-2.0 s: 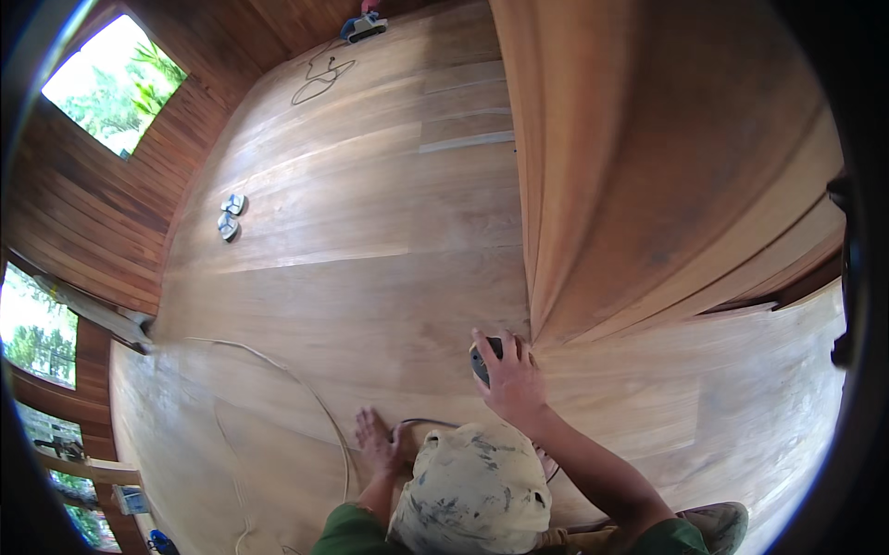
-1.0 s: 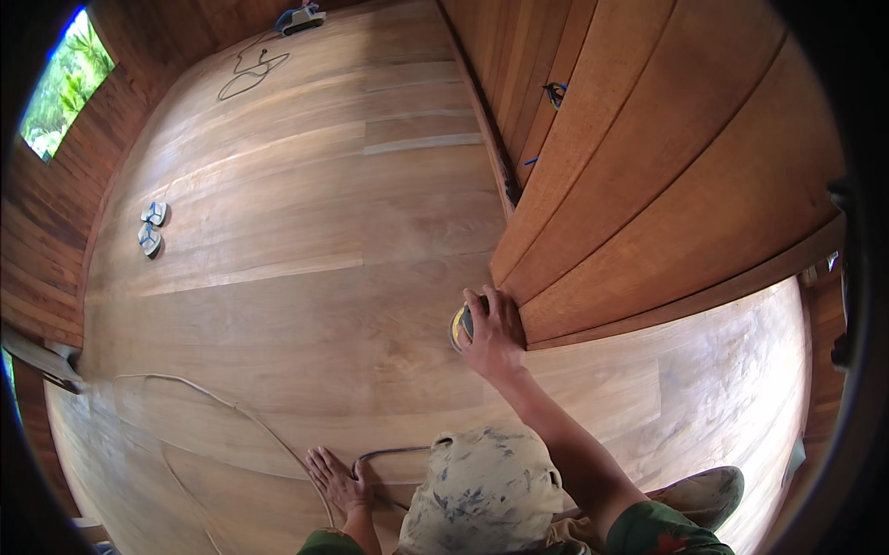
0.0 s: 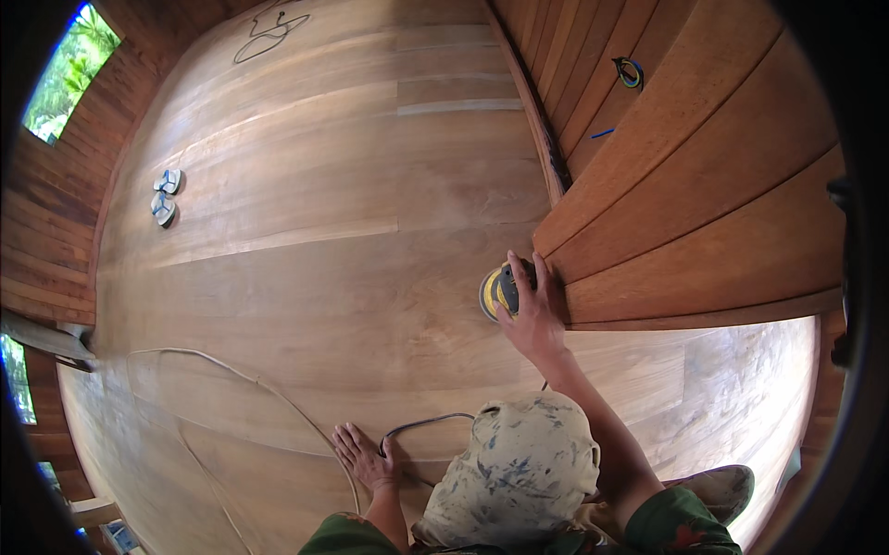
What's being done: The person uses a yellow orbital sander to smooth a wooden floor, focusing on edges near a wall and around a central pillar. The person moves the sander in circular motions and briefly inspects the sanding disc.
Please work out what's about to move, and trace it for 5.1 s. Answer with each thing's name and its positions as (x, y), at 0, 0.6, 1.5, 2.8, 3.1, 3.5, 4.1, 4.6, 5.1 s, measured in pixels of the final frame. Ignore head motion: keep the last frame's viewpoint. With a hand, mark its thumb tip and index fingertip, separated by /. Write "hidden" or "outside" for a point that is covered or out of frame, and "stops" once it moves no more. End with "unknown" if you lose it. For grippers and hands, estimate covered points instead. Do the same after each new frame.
yellow and black orbital sander: (503, 293) (434, 316) (521, 289) (528, 293) (534, 302) (531, 300) (509, 293) (503, 292) (510, 282)
right hand: (497, 306)/(512, 254) (429, 341)/(418, 295) (511, 309)/(526, 261) (550, 344)/(547, 341) (562, 358)/(572, 359) (526, 362)/(534, 341) (549, 470)/(561, 446) (557, 469)/(565, 448) (559, 470)/(567, 450)

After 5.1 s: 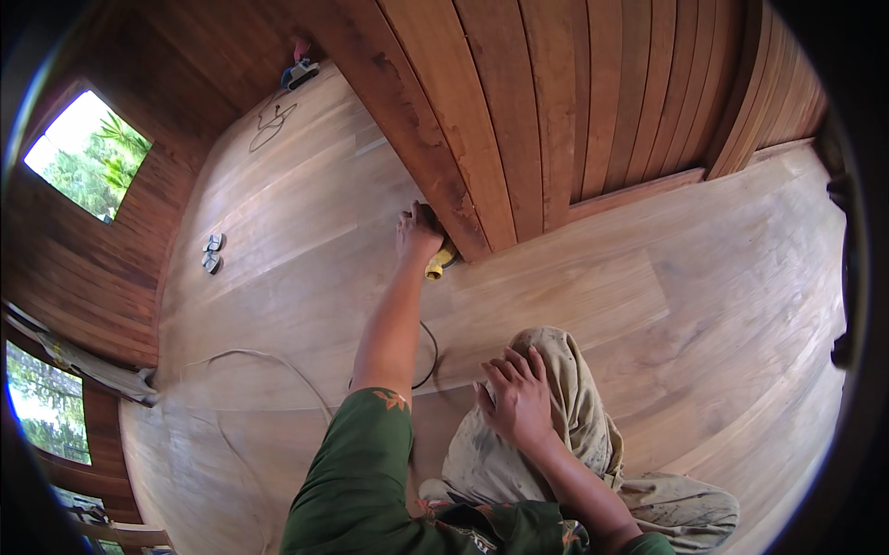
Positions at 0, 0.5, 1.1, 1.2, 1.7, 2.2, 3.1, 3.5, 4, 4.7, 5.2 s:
yellow and black orbital sander: (438, 246) (445, 258) (438, 236) (436, 232) (436, 236) (440, 237) (438, 211) (438, 213) (446, 237) (439, 238) (435, 221)
left hand: (439, 225)/(413, 203) (449, 246)/(424, 214) (442, 221)/(418, 195) (439, 215)/(416, 191) (440, 222)/(421, 196) (446, 223)/(426, 202) (438, 198)/(421, 180) (441, 201)/(424, 183) (451, 230)/(432, 204) (444, 226)/(424, 204) (440, 209)/(419, 190)

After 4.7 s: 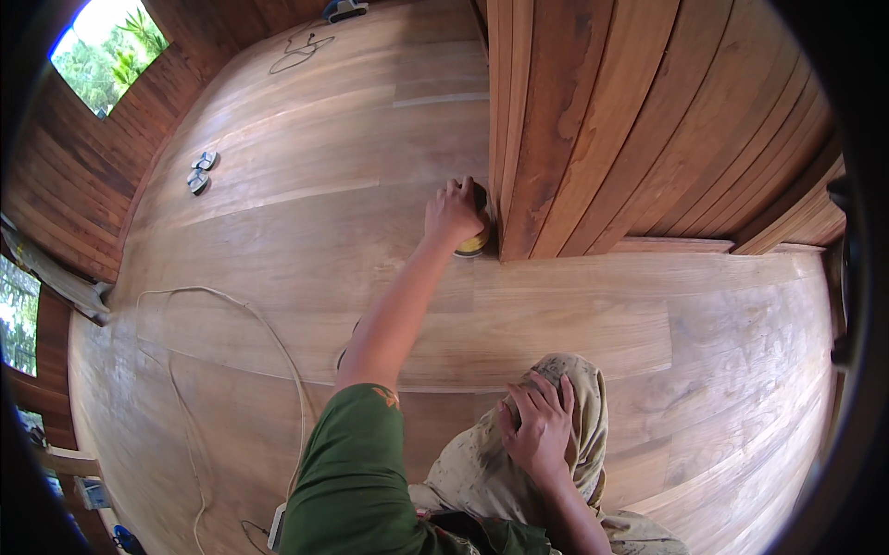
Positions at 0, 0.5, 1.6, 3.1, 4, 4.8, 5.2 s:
yellow and black orbital sander: (472, 225) (471, 204) (474, 215) (478, 222) (426, 232) (434, 229) (449, 230)
left hand: (483, 214)/(467, 184) (481, 193)/(463, 165) (483, 206)/(469, 175) (480, 219)/(477, 185) (437, 225)/(420, 189) (442, 219)/(422, 182) (459, 219)/(440, 182)

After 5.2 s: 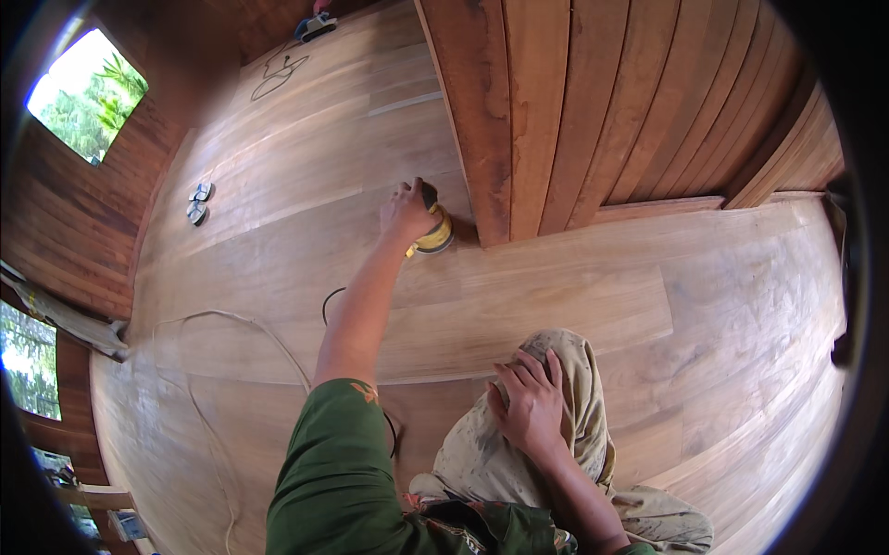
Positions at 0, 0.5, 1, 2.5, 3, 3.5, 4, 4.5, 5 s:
yellow and black orbital sander: (431, 225) (441, 223) (455, 230) (455, 226) (452, 224) (450, 221) (450, 218) (452, 216) (446, 209)
left hand: (439, 213)/(417, 180) (450, 213)/(429, 181) (460, 224)/(443, 188) (456, 221)/(439, 183) (452, 220)/(437, 182) (452, 218)/(436, 181) (454, 212)/(434, 177) (457, 208)/(439, 180) (452, 197)/(431, 172)

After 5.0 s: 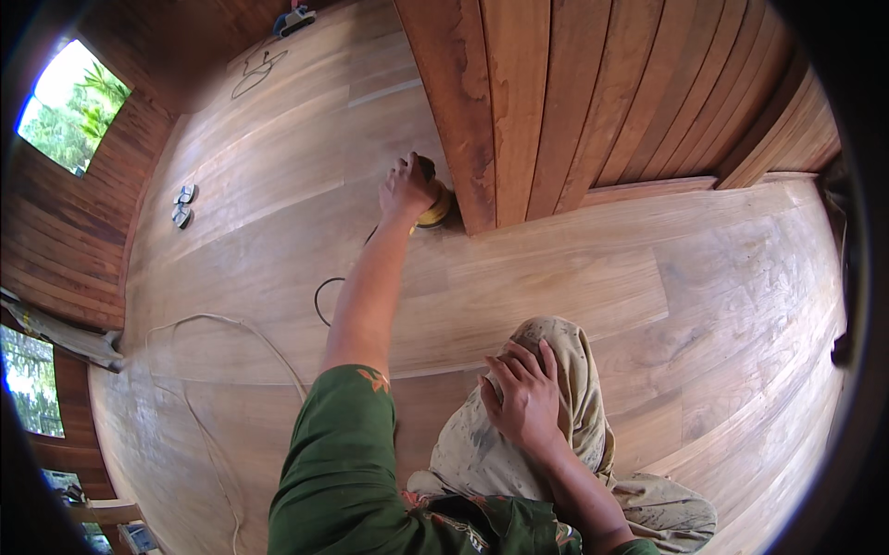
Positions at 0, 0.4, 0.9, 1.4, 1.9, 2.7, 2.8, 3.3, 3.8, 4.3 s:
yellow and black orbital sander: (431, 197) (431, 190) (433, 181) (436, 191) (438, 200) (420, 219) (412, 222) (398, 214) hidden hidden
left hand: (436, 184)/(413, 160) (439, 176)/(416, 153) (438, 168)/(417, 146) (441, 177)/(418, 153) (443, 184)/(420, 161) (431, 191)/(416, 164) (430, 192)/(420, 168) (410, 180)/(404, 162) unknown

